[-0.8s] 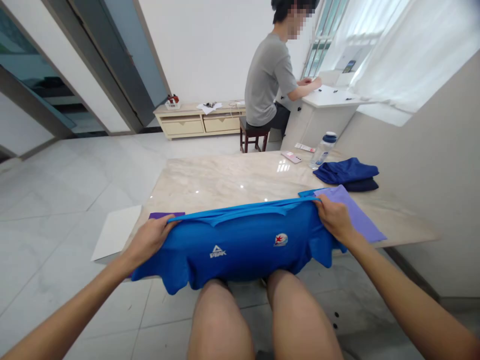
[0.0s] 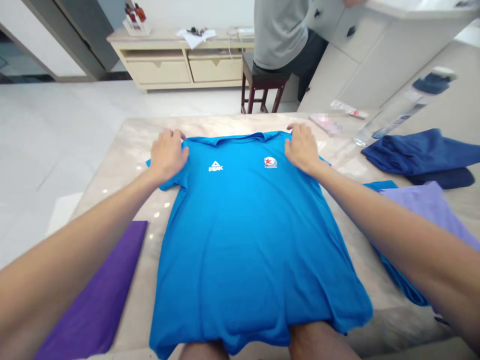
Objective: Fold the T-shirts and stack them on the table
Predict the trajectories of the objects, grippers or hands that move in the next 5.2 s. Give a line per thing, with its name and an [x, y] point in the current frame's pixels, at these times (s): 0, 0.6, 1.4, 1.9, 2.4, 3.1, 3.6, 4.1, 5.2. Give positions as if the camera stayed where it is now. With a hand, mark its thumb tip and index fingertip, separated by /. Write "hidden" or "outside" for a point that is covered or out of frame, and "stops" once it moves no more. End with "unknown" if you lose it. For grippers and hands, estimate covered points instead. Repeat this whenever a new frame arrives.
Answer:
bright blue T-shirt: [247, 235] [249, 236] [249, 229] [252, 236] [248, 240] [246, 247] [242, 239] [243, 231] [249, 237]
left hand: [187, 145]/[182, 138] [191, 256]/[183, 230] unknown
right hand: [288, 138]/[288, 127] [307, 241]/[306, 216] [348, 310]/[337, 297] [342, 321]/[335, 326] [355, 350]/[342, 335] [274, 191]/[267, 183] [266, 180]/[268, 165] [266, 233]/[264, 214] [269, 235]/[264, 215]

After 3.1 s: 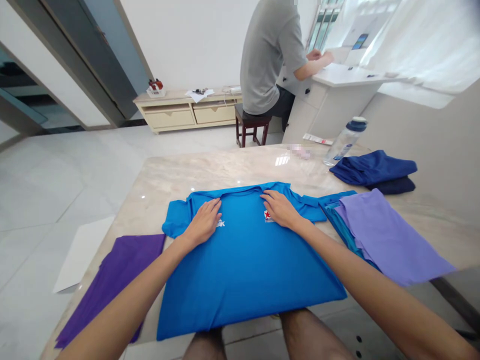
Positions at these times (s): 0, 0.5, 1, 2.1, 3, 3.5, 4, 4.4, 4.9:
bright blue T-shirt: [246, 255] [243, 249] [243, 242] [247, 244] [248, 239] [250, 242] [252, 240] [250, 243] [248, 246]
left hand: [221, 214]/[223, 203] [208, 196]/[205, 185] [172, 213]/[167, 215] [219, 206]/[218, 194] [221, 225]/[218, 209] [220, 225]/[219, 209] [220, 226]/[219, 210] [220, 226]/[219, 210] [209, 205]/[210, 198]
right hand: [265, 202]/[259, 197] [258, 195]/[259, 183] [261, 237]/[258, 222] [263, 238]/[257, 222] [313, 201]/[309, 197] [326, 175]/[321, 179] [276, 178]/[279, 177] [274, 211]/[278, 208] [278, 199]/[274, 188]

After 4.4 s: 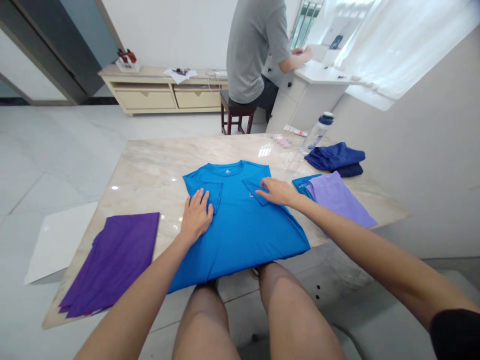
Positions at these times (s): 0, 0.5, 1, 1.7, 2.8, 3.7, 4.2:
bright blue T-shirt: [236, 220] [235, 223] [232, 228] [230, 189] [239, 213] [237, 214] [234, 222]
left hand: [210, 204]/[208, 192] [199, 188]/[199, 181] unknown
right hand: [257, 190]/[261, 188] [261, 181]/[258, 173] [262, 178]/[258, 169] [268, 121]/[265, 118] [288, 205]/[284, 207] [286, 205]/[293, 199] [283, 226]/[292, 234]

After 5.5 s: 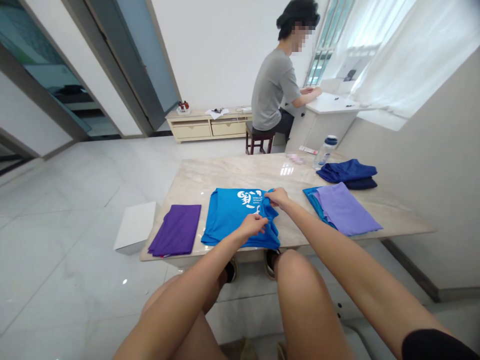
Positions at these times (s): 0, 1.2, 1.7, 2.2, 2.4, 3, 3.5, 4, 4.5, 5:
bright blue T-shirt: [239, 217] [234, 220] [233, 219] [230, 219] [230, 218] [228, 218] [227, 221] [239, 229] stops
left hand: [267, 221]/[266, 226] [236, 227]/[235, 225] [239, 229]/[238, 225] [218, 225]/[218, 225] [217, 227]/[215, 230] [204, 231]/[201, 238] [208, 212]/[207, 211] [217, 233]/[215, 228] [215, 244]/[210, 247] [215, 239]/[212, 243]

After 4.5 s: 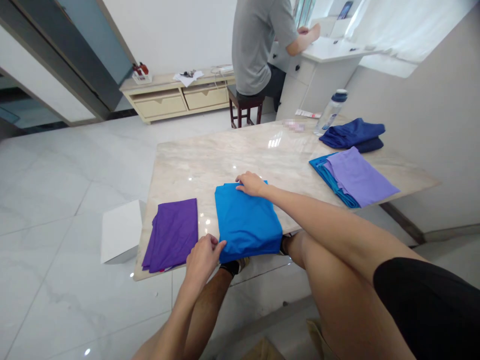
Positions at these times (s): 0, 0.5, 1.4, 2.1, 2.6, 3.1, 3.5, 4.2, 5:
bright blue T-shirt: [246, 220] [247, 220] [245, 215] [249, 218] [265, 192] [268, 180] [276, 188] [261, 212] [257, 209]
left hand: [222, 241]/[216, 245] [221, 235]/[218, 240] [227, 205]/[220, 203] [249, 216]/[239, 211] [244, 172]/[238, 178] [246, 177]/[233, 177] [241, 171]/[221, 182] [223, 201]/[220, 195] [250, 231]/[249, 229]
right hand: [236, 187]/[236, 182] [245, 175]/[244, 172] [272, 203]/[269, 196] [260, 212]/[271, 210] [298, 163]/[288, 163] [294, 155]/[293, 161] [308, 149]/[312, 156] [288, 185]/[286, 174] [283, 220]/[283, 220]

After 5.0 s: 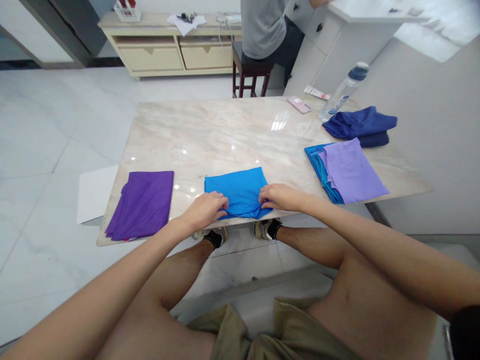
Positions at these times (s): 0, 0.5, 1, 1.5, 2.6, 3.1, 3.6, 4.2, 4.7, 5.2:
left hand: [225, 213]/[224, 212] [215, 211]/[222, 210] [219, 208]/[220, 206] [217, 210]/[223, 213] [246, 203]/[246, 199] [245, 195]/[247, 194] [245, 210]/[244, 206] [243, 200]/[247, 199] [245, 199]/[246, 193] [244, 198]/[245, 181]
right hand: [263, 207]/[263, 207] [270, 200]/[262, 200] [271, 202]/[268, 200] [269, 197]/[269, 201] [259, 201]/[254, 196] [262, 191]/[262, 184] [260, 205]/[258, 204] [267, 198]/[263, 198] [262, 187]/[257, 182] [259, 186]/[259, 170]

